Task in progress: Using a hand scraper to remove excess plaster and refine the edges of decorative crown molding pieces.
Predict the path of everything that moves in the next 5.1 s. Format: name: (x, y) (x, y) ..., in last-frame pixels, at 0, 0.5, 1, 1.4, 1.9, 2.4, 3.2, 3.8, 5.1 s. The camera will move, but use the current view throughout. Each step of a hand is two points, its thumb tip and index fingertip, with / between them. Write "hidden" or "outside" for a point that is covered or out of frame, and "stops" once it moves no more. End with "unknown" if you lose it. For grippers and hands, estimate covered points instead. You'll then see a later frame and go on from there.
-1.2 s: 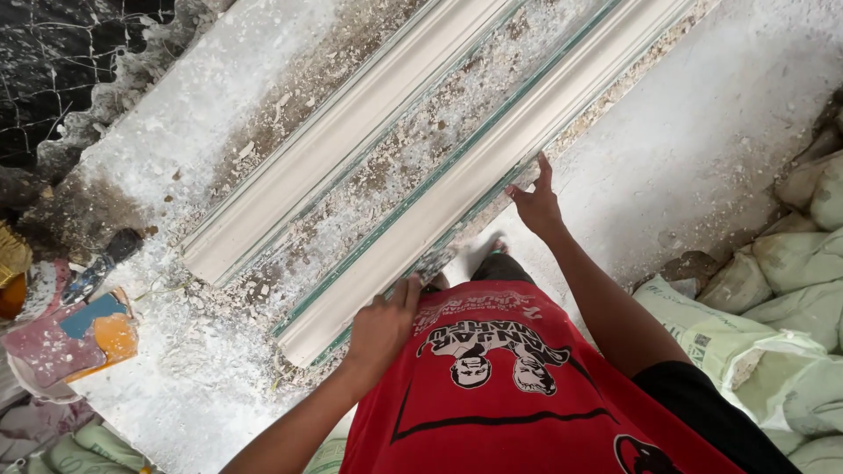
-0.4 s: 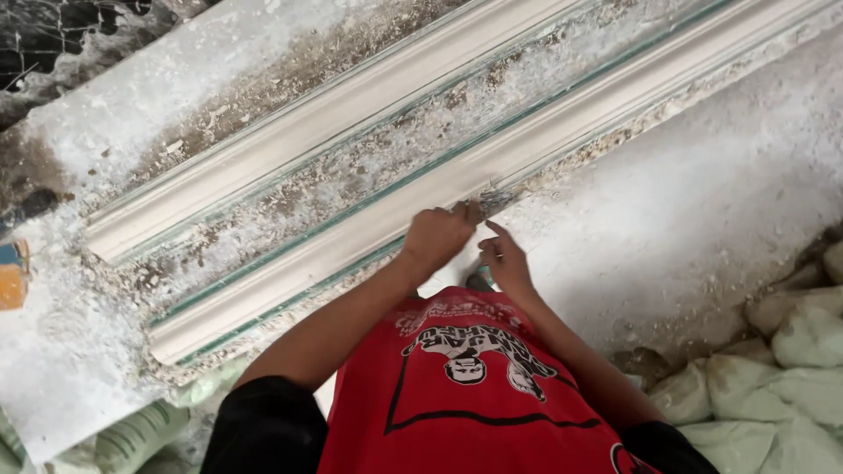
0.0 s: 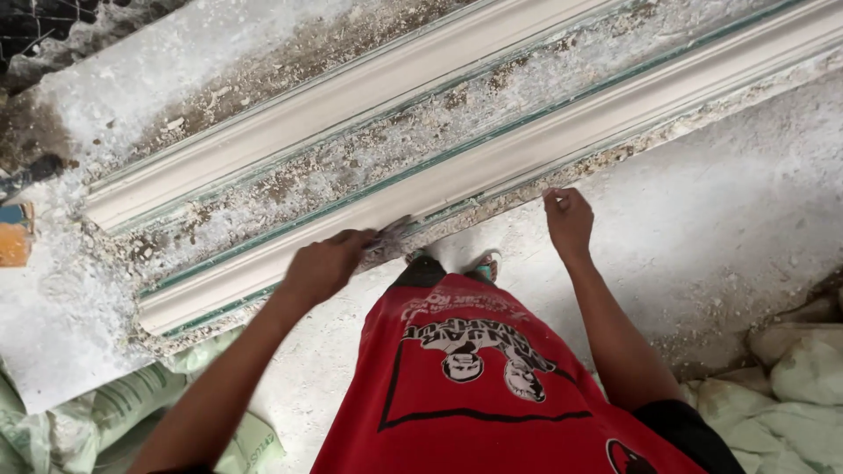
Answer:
metal hand scraper: (389, 238) (441, 203) (506, 179) (503, 184) (507, 176) (519, 179) (516, 186) (678, 144) (651, 148)
left hand: (365, 256)/(371, 231) (408, 225)/(427, 203) (484, 204)/(495, 188) (468, 204)/(491, 183) (472, 198)/(492, 176) (490, 196)/(511, 176) (486, 213)/(492, 185) (643, 164)/(649, 155) (614, 189)/(638, 154)
right hand: (547, 195)/(550, 194) (528, 186)/(579, 161) (533, 189)/(582, 167) (541, 189)/(590, 169) (535, 184)/(579, 170) (539, 185)/(581, 168) (546, 195)/(601, 179) (561, 221)/(569, 213) (684, 151)/(739, 127)

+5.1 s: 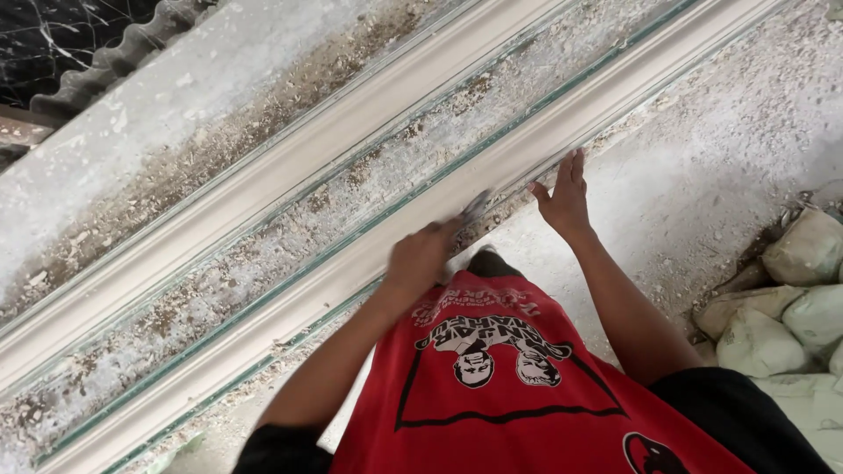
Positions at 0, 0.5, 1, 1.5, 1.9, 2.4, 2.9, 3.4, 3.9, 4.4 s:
metal hand scraper: (470, 211) (474, 213) (473, 224) (527, 199) (471, 230) (602, 140) (578, 150) (601, 150) (663, 112) (550, 204)
left hand: (446, 258)/(462, 218) (448, 256)/(461, 220) (452, 269)/(468, 226) (512, 230)/(511, 208) (433, 274)/(455, 238) (566, 177)/(580, 148) (559, 177)/(562, 158) (580, 178)/(587, 156) (627, 135)/(648, 114) (512, 237)/(537, 205)
right hand: (529, 185)/(574, 151) (531, 187)/(577, 155) (531, 187)/(571, 151) (545, 187)/(580, 152) (537, 187)/(579, 155) (584, 181)/(596, 156) (699, 97)/(738, 65) (684, 106)/(719, 75) (676, 115)/(717, 82) (678, 111)/(724, 84)

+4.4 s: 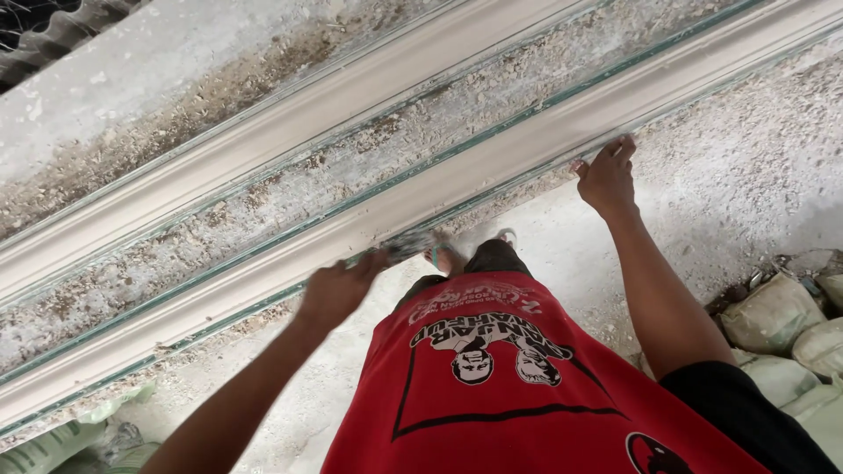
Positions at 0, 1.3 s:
metal hand scraper: (403, 248) (513, 202)
left hand: (362, 275)/(386, 248) (483, 237)/(488, 205)

